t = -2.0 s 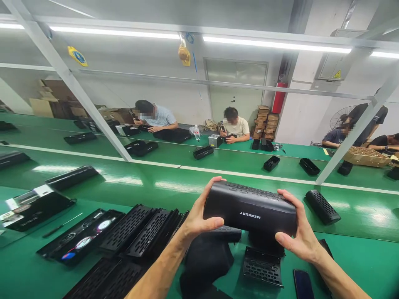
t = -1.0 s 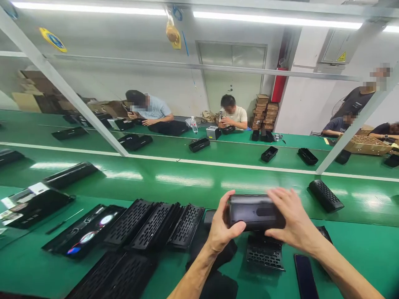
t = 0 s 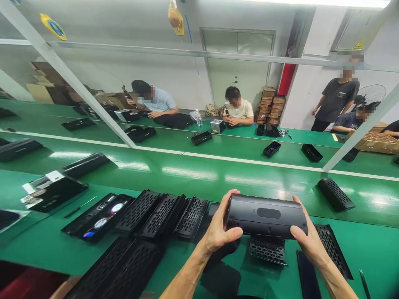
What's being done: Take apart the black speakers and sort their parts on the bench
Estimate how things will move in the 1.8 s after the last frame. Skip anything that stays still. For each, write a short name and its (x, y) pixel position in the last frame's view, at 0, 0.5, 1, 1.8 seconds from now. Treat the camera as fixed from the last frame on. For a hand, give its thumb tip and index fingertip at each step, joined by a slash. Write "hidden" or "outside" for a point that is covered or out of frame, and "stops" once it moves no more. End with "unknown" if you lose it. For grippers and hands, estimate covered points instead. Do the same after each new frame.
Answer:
black Merkury speaker: (266, 218) (270, 225) (269, 229) (263, 227)
left hand: (240, 234)/(238, 192) (244, 237)/(239, 196) (241, 241)/(239, 197) (238, 222)/(237, 197)

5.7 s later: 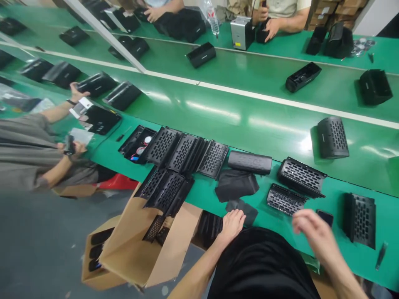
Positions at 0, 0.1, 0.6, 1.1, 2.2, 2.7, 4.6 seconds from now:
black mesh fabric sheet: (244, 211) (243, 210) (243, 212) (256, 228) (280, 203) (279, 206) (248, 211)
black perforated grille panel: (286, 200) (286, 200) (286, 200) (286, 200) (286, 200) (285, 205) (254, 215)
left hand: (244, 216)/(243, 220) (243, 215)/(242, 220) (233, 210)/(234, 211) (260, 234)/(264, 224) (269, 196)/(266, 196) (272, 196)/(265, 197) (237, 208)/(232, 201)

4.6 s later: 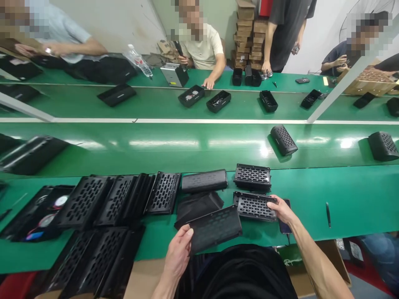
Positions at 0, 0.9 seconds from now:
black mesh fabric sheet: (215, 229) (226, 232)
left hand: (195, 230)/(192, 227) (211, 227)/(210, 231)
right hand: (268, 204)/(269, 199) (252, 235)/(255, 239)

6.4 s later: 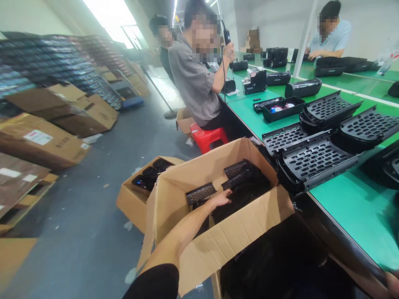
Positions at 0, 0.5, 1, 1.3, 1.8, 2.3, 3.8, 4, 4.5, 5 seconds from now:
bunch of curved black grilles: (232, 187) (217, 186) (194, 214) outside outside outside outside outside hidden hidden
left hand: (234, 197)/(233, 194) (214, 185)/(213, 182) (190, 209)/(194, 196) outside/(265, 290) outside outside outside outside outside outside

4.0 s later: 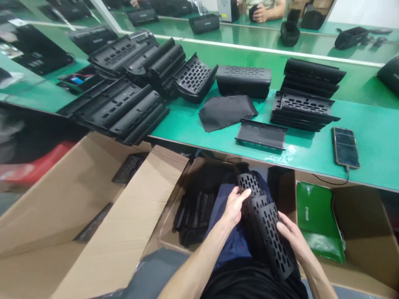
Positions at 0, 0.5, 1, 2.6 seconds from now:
bunch of curved black grilles: (265, 226) (272, 228) (267, 227) (314, 196)
left hand: (252, 190)/(246, 190) (251, 187)/(247, 189) (257, 190)/(250, 190) (305, 194)/(296, 159)
right hand: (277, 222)/(271, 212) (294, 224)/(288, 222) (273, 226)/(272, 212) (318, 210)/(325, 173)

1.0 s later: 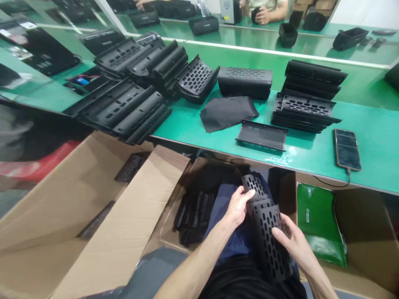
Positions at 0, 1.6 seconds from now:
bunch of curved black grilles: (267, 228) (315, 198)
left hand: (257, 190)/(250, 191) (305, 195)/(297, 160)
right hand: (272, 227)/(272, 213) (318, 212)/(326, 175)

